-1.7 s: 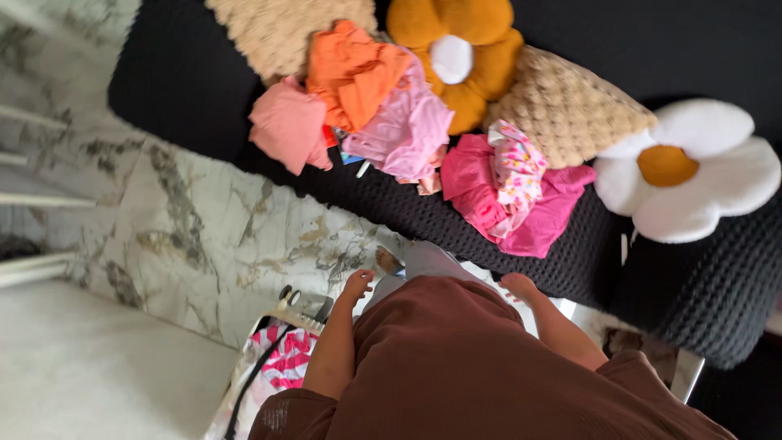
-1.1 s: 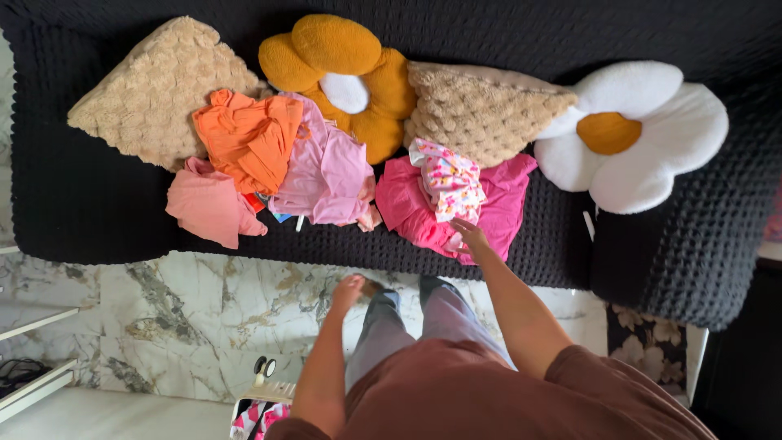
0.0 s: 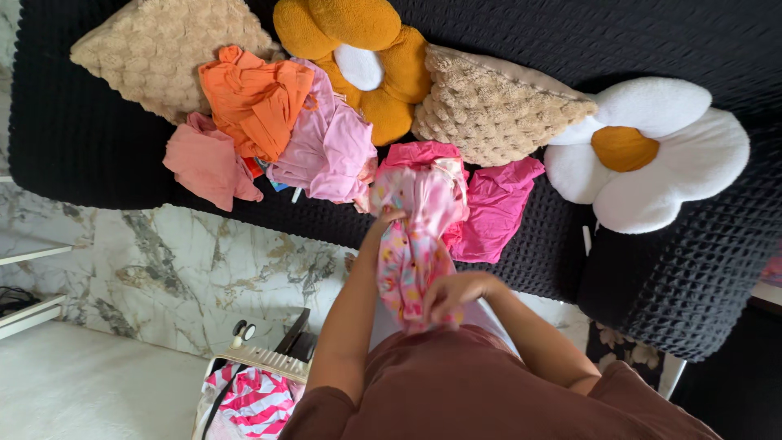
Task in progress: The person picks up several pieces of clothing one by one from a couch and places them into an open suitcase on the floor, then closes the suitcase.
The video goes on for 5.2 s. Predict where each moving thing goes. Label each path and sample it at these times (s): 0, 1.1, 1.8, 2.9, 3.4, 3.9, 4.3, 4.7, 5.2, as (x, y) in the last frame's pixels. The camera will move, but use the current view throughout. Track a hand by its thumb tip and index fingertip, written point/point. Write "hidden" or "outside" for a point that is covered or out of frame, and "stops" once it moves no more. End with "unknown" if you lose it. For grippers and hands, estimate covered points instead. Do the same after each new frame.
light pink garment with colorful cartoon print: (415, 251) (412, 230) (371, 191) (389, 183) (375, 196) (352, 209) (343, 223) (297, 333) (301, 386)
left hand: (402, 205)/(418, 197) (410, 192)/(402, 152) (394, 175)/(378, 163) (342, 140)/(341, 111) (362, 140)/(370, 130) (335, 150)/(339, 139) (292, 231)/(297, 217) (294, 270)/(306, 241) (297, 356)/(300, 325)
right hand: (435, 323)/(428, 324) (426, 194)/(420, 171) (471, 96)/(463, 84) (457, 83)/(445, 72) (426, 131)/(377, 133) (383, 172)/(371, 163) (371, 171)/(363, 167) (325, 311)/(310, 299) (314, 314)/(309, 302)

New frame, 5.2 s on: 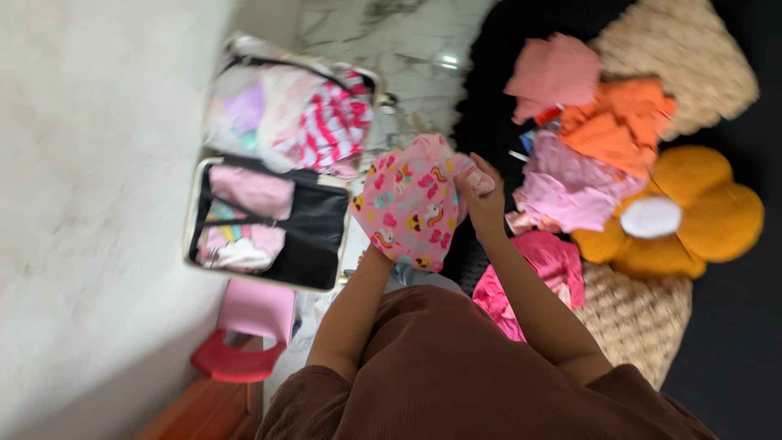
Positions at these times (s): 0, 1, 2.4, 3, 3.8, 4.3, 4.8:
light pink garment with colorful cartoon print: (413, 203) (324, 214) (320, 212) (331, 197) stops
floral top with dusty pink sleeves: (585, 260) (585, 260) (585, 260) (585, 260) (585, 260) (594, 213) (576, 179)
left hand: (403, 185)/(425, 174) (307, 250)/(314, 239) (313, 225)/(315, 226) (338, 228)/(324, 222) (452, 204)/(456, 197) (465, 210)/(467, 207) (529, 187)/(533, 182)
right hand: (453, 184)/(453, 174) (333, 197)/(323, 195) (335, 212)/(318, 201) (405, 203)/(396, 193) (526, 239)/(538, 233) (556, 223)/(567, 223) (517, 225)/(517, 209)

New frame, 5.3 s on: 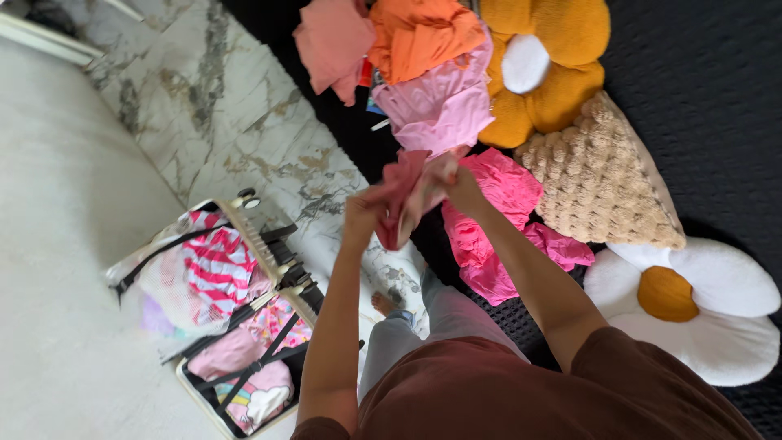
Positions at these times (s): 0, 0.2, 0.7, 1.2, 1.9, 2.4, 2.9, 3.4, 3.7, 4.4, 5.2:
floral top with dusty pink sleeves: (408, 193) (357, 187) (310, 270) (355, 296) (337, 246) (340, 255) (332, 289) (307, 295) (310, 279) (310, 279) (323, 310)
left hand: (387, 206)/(390, 182) (289, 210)/(290, 201) (296, 264)/(299, 248) (329, 325)/(329, 308) (317, 303)/(293, 289) (291, 252)/(311, 239) (230, 277)/(234, 256) (318, 254)/(328, 234) (272, 281)/(308, 261) (306, 279)/(311, 268) (289, 307)/(303, 289)
right hand: (436, 176)/(438, 168) (440, 172)/(433, 167) (361, 285)/(357, 249) (335, 311)/(333, 316) (267, 237)/(258, 235) (378, 221)/(365, 213) (423, 269)/(420, 261) (276, 286)/(287, 262) (297, 247)/(323, 225) (304, 271)/(304, 265) (321, 280)/(324, 255)

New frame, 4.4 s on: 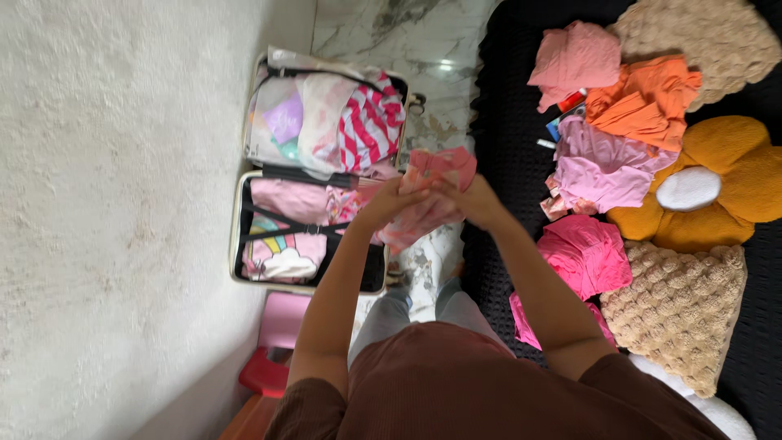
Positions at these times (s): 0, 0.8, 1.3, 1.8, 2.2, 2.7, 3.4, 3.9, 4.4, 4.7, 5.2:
floral top with dusty pink sleeves: (428, 196) (410, 229) (409, 256) (341, 178) (338, 195) (365, 222) (372, 229) (372, 226) (395, 226) stops
left hand: (424, 193)/(427, 186) (376, 208)/(401, 200) (364, 255)/(384, 240) (343, 250)/(341, 253) (345, 235)/(355, 231) (353, 242)/(354, 234) (385, 264)/(372, 252) (381, 274)/(368, 259) (408, 272)/(407, 257) (438, 269)/(443, 256) (501, 234)/(507, 225)
right hand: (437, 184)/(432, 180) (428, 203)/(442, 183) (404, 241)/(399, 237) (330, 182)/(329, 180) (327, 200)/(327, 199) (346, 218)/(330, 218) (378, 225)/(347, 222) (379, 223)/(352, 220) (448, 236)/(434, 229) (518, 246)/(515, 226) (610, 245)/(628, 232)

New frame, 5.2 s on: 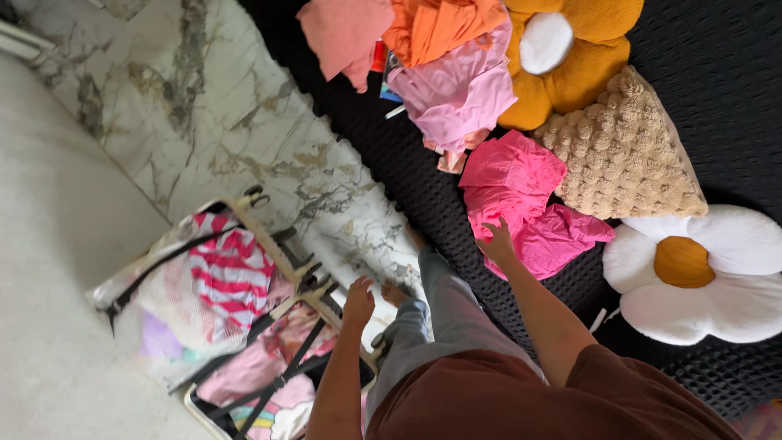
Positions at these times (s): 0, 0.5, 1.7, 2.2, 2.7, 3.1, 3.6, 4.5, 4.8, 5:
peach floral bottoms: (452, 155) (454, 177) (320, 149) (259, 338) (213, 378) (206, 390) (152, 390) (191, 375) (213, 396) (218, 393)
left hand: (371, 292)/(372, 278) (404, 250)/(406, 242) (305, 264)/(279, 249) outside/(185, 404) outside outside outside (149, 427)/(156, 387) outside/(145, 409) outside/(165, 400)
right hand: (472, 240)/(479, 220) (440, 172)/(441, 166) (291, 150)/(288, 157) (242, 392)/(249, 385) (136, 375)/(126, 375) (128, 351)/(127, 335) (104, 384)/(99, 377) (59, 415)/(56, 401) (118, 374)/(174, 359) (146, 388)/(198, 395)

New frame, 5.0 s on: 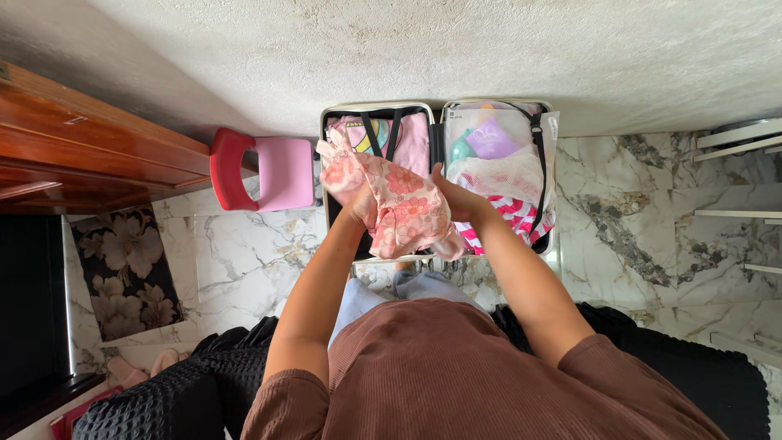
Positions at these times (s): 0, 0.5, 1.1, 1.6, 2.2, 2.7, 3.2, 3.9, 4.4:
peach floral bottoms: (393, 202) (422, 156) (399, 181) (413, 182) (376, 229) (373, 218) (367, 203) (345, 181) (345, 181)
left hand: (388, 164)/(419, 182) (365, 167)/(357, 154) (396, 168)/(401, 145) (399, 180)/(404, 165) (323, 214)/(330, 208) (321, 225)/(327, 225) (329, 236)/(332, 239) (404, 308)/(404, 306) (391, 372)/(388, 370)
right hand: (434, 167)/(403, 194) (469, 148)/(483, 139) (439, 175)/(431, 172) (400, 203)/(414, 155) (372, 208)/(374, 199) (372, 209)/(373, 187) (375, 203)/(378, 187) (376, 400)/(390, 401) outside

